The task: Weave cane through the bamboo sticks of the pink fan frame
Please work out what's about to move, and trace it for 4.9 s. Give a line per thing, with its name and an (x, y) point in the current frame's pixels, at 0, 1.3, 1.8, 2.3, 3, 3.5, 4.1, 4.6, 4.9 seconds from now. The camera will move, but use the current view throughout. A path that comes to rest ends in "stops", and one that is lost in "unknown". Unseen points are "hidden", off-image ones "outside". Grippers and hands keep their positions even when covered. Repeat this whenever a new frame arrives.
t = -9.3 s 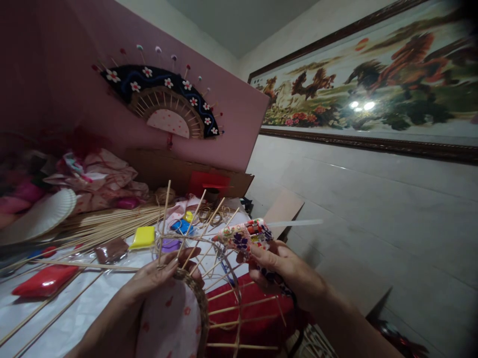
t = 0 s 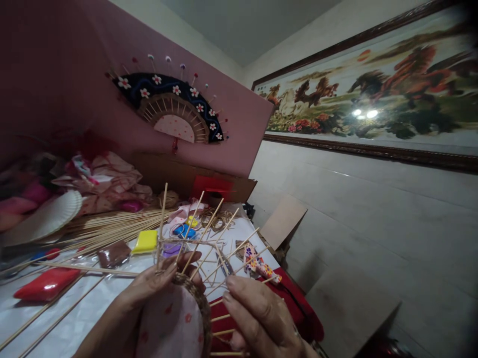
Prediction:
pink fan frame with bamboo sticks and woven cane: (183, 303) (181, 303) (174, 302) (159, 275) (141, 257) (136, 262) (161, 258) (155, 222) (140, 237)

